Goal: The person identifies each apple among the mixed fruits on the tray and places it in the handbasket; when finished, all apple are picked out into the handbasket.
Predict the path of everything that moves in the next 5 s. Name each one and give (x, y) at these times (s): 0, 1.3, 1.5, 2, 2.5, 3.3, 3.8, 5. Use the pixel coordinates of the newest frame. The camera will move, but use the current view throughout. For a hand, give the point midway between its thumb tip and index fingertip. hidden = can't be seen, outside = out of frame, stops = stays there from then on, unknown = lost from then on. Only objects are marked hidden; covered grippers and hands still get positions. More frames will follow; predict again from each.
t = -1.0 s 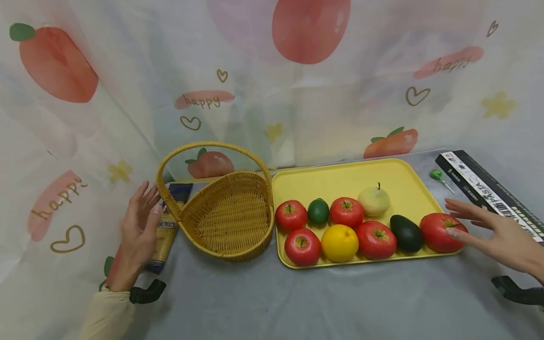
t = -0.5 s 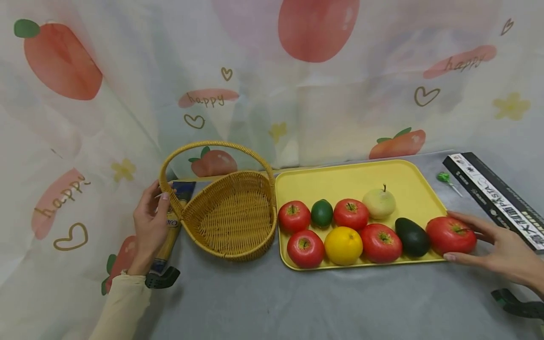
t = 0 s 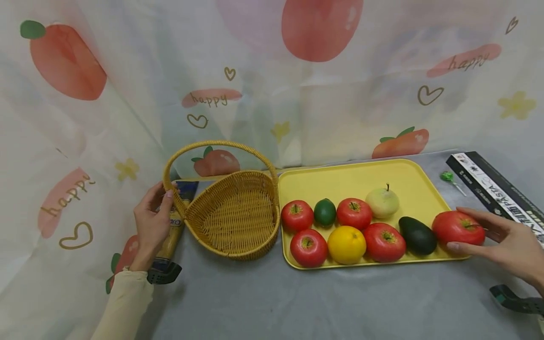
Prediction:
red apple: (458, 231) (401, 191) (384, 188) (349, 188) (326, 189) (292, 205) (268, 212) (225, 208)
right hand: (456, 222) (408, 183) (391, 182) (357, 181) (331, 184) (298, 202) (275, 209) (232, 207)

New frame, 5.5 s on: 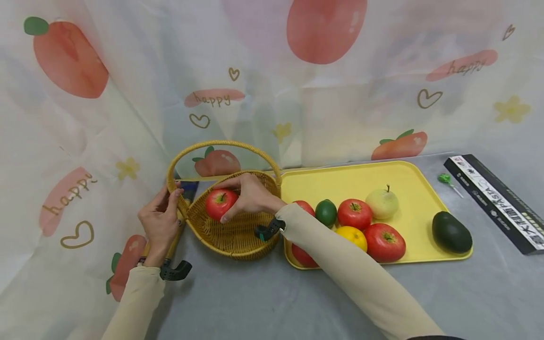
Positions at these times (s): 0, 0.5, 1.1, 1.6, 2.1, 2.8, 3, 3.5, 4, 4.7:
right hand: (228, 204) (227, 203) (229, 203) (229, 202) (230, 202) (231, 201) (232, 200) (245, 212) (325, 212) (388, 230)

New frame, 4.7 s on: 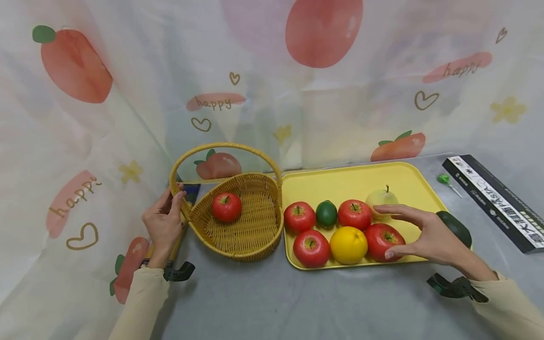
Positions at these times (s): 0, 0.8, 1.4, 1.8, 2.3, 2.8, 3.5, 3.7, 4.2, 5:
red apple: (384, 243) (385, 243) (390, 239) (381, 228) (341, 219) (296, 218) (253, 225) (245, 223) (237, 208) (248, 192)
right hand: (387, 229) (388, 239) (396, 233) (386, 221) (347, 215) (303, 214) (258, 221) (249, 219) (241, 205) (253, 189)

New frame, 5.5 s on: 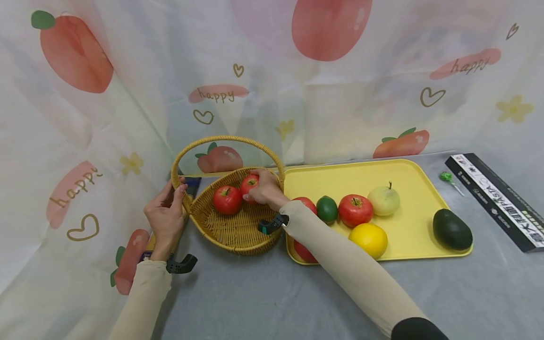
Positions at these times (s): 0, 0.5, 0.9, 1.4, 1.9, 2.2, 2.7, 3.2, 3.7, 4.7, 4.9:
red apple: (355, 211) (355, 211) (355, 211) (355, 211) (355, 211) (355, 211) (357, 209) (356, 210) (354, 210) (353, 198) (353, 195)
right hand: (257, 183) (256, 187) (255, 188) (258, 203) (341, 194) (360, 199) (358, 206) (356, 207) (354, 208) (356, 191) (354, 188)

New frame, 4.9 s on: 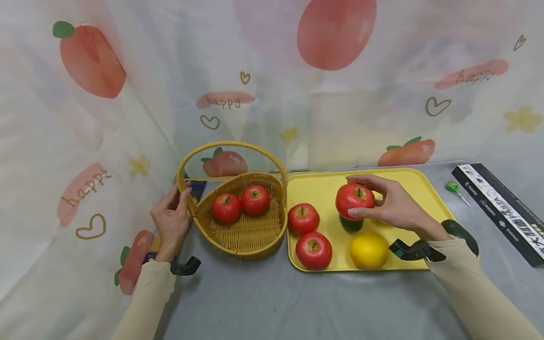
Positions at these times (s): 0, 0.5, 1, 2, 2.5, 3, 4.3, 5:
red apple: (354, 201) (332, 206) (297, 213) (251, 223) (243, 225) (235, 231) (239, 235) (240, 234)
right hand: (356, 195) (335, 201) (302, 208) (257, 215) (248, 220) (240, 227) (243, 233) (245, 230)

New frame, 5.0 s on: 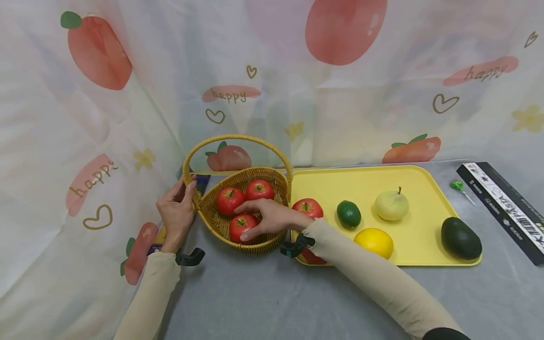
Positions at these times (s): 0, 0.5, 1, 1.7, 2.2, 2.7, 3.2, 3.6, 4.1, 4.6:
red apple: (313, 252) (313, 252) (313, 252) (313, 252) (321, 244) (320, 243) (320, 239) (313, 225) (291, 217) (275, 216)
right hand: (249, 224) (282, 216) (324, 230) (325, 243) (324, 245) (320, 245) (321, 239) (315, 225) (294, 218) (280, 217)

